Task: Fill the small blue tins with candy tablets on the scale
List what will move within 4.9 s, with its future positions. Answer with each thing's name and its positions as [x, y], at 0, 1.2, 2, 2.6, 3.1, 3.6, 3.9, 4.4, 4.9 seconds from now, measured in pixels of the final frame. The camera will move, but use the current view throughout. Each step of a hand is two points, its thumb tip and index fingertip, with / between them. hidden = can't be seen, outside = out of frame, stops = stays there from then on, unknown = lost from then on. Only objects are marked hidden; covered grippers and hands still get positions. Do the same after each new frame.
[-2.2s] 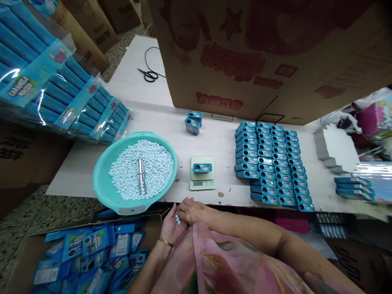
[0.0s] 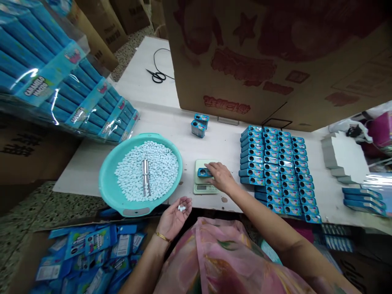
small blue tin: [206, 172] [196, 133] stops
small blue tin: [252, 180] [235, 180] [211, 178] stops
handful of white candy tablets: hidden hidden hidden hidden hidden [147, 177] [143, 186] [176, 201] [193, 188]
left hand: [181, 202]/[185, 199] [182, 201]/[186, 198] [181, 207]/[191, 202] [187, 195]/[198, 193] [173, 179]/[167, 172] [146, 172]/[148, 171] [140, 177]/[141, 179] [177, 193]/[182, 185] [190, 181]/[193, 178]
right hand: [208, 178]/[205, 168] [238, 184]/[236, 184] [186, 222]/[183, 221] [198, 204]/[193, 203] [216, 181]/[211, 179] [229, 194]/[224, 192] [190, 205]/[185, 203] [180, 201]/[178, 200] [203, 183]/[199, 181]

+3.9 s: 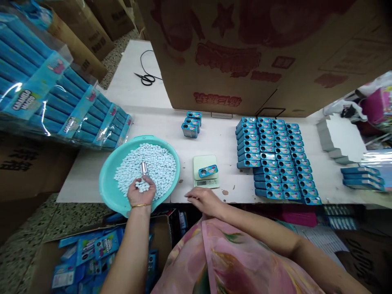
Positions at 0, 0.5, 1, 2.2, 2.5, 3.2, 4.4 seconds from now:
handful of white candy tablets: [142, 186] [176, 197] [191, 183] [186, 213] [191, 207] [193, 186] [188, 210]
left hand: [139, 178]/[139, 179] [176, 189]/[180, 182] [188, 177]/[191, 173] [188, 204]/[190, 203] [192, 199]/[193, 198] [191, 180]/[195, 174] [189, 202]/[191, 200]
right hand: [189, 199]/[184, 198] [179, 197]/[178, 196] [200, 177]/[197, 176] [199, 216]/[192, 212] [198, 207]/[192, 204] [206, 171]/[201, 170] [209, 179]/[204, 169]

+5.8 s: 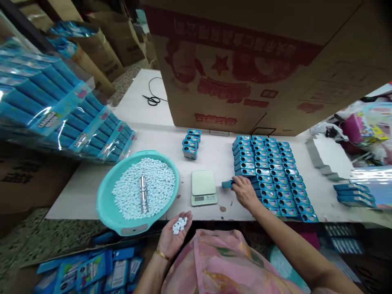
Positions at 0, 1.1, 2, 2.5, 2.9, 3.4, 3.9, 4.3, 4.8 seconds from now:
small blue tin: [230, 184] [202, 187] stops
handful of white candy tablets: [179, 225] [184, 235] [185, 233] [185, 228] [187, 213] [182, 211] [184, 233] [185, 234] [182, 216]
left hand: [181, 218]/[183, 214] [186, 223]/[189, 219] [187, 219]/[189, 217] [186, 216]/[191, 210] [188, 202]/[189, 200] [181, 202]/[186, 197] [187, 218]/[187, 220] [189, 220]/[189, 220] [184, 205]/[190, 199]
right hand: [234, 187]/[232, 186] [190, 232]/[188, 231] [189, 231]/[184, 226] [189, 227]/[189, 227] [192, 211]/[189, 211] [198, 185]/[194, 186] [190, 238]/[187, 231] [193, 235]/[190, 231] [197, 193]/[194, 195]

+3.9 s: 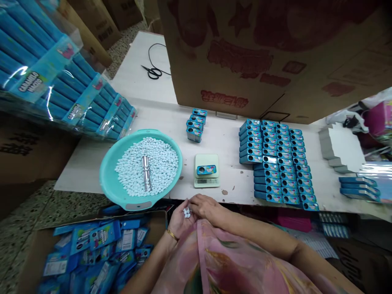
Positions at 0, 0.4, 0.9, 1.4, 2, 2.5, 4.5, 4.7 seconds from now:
small blue tin: [206, 170] [206, 170] [204, 171] [206, 169] [206, 169] [207, 169] [193, 139] [193, 140]
handful of white candy tablets: [187, 212] [187, 213] [185, 197] [169, 215] [189, 191] [198, 196] hidden hidden
left hand: [190, 199]/[190, 201] [191, 201]/[192, 201] [188, 187]/[194, 181] [173, 205]/[175, 201] [192, 183]/[195, 180] [197, 182]/[201, 182] [209, 176]/[209, 172] [201, 181]/[201, 179]
right hand: [193, 217]/[190, 211] [195, 214]/[193, 211] [201, 176]/[198, 178] [219, 171]/[218, 162] [207, 181]/[202, 171] [199, 195]/[200, 193] [202, 144]/[199, 136] [243, 155]/[240, 151]

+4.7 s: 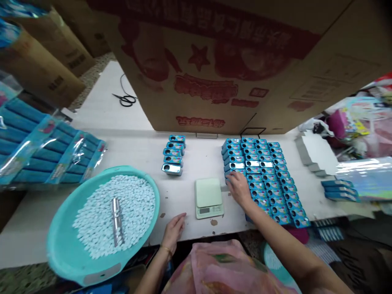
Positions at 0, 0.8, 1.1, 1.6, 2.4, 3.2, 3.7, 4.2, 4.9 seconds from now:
small blue tin: [235, 175] [209, 201] [213, 201] [215, 202] [215, 202] [217, 200] [214, 200] stops
handful of white candy tablets: hidden [178, 241] [188, 247] [197, 253] [204, 235] hidden hidden hidden hidden
handful of white candy tablets: hidden hidden hidden hidden hidden hidden hidden [128, 217] [120, 238]
left hand: [186, 218]/[187, 213] [180, 230]/[183, 227] [188, 237]/[190, 232] [193, 239]/[199, 236] [201, 225]/[205, 223] [211, 205]/[215, 201] [149, 206]/[142, 199] [129, 209]/[128, 207] [117, 228]/[114, 227]
right hand: [227, 180]/[224, 176] [213, 205]/[209, 204] [221, 199]/[217, 198] [207, 243]/[203, 239] [207, 231]/[202, 232] [228, 205]/[222, 205] [239, 213]/[234, 213] [235, 213]/[230, 212] [217, 201]/[211, 200]

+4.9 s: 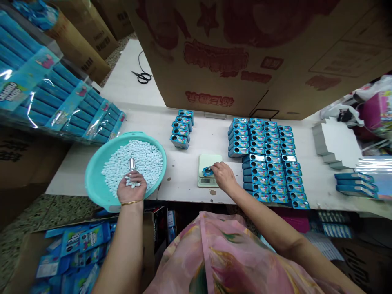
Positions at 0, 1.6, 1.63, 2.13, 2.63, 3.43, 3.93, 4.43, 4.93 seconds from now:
small blue tin: [210, 171] [211, 171] [211, 171] [212, 170] [182, 147] stops
small blue tin: [238, 151] [238, 151] [238, 151] [238, 151] [238, 151] [238, 151] [223, 161] [214, 167] [214, 167]
handful of white candy tablets: [132, 183] [185, 186] [185, 186] [183, 201] [188, 205] [169, 206] [183, 199] [186, 201] [187, 195]
left hand: [130, 175]/[128, 174] [184, 181]/[186, 178] [183, 181]/[185, 179] [182, 195]/[183, 192] [189, 197]/[190, 197] [171, 198]/[172, 197] [184, 192]/[185, 190] [188, 193]/[192, 187] [190, 187]/[194, 183]
right hand: [215, 171]/[210, 169] [210, 172]/[205, 170] [210, 172]/[205, 170] [216, 177]/[212, 177] [198, 196]/[192, 193] [218, 148]/[216, 145] [225, 162]/[224, 164] [193, 201]/[188, 195] [193, 194]/[190, 195]

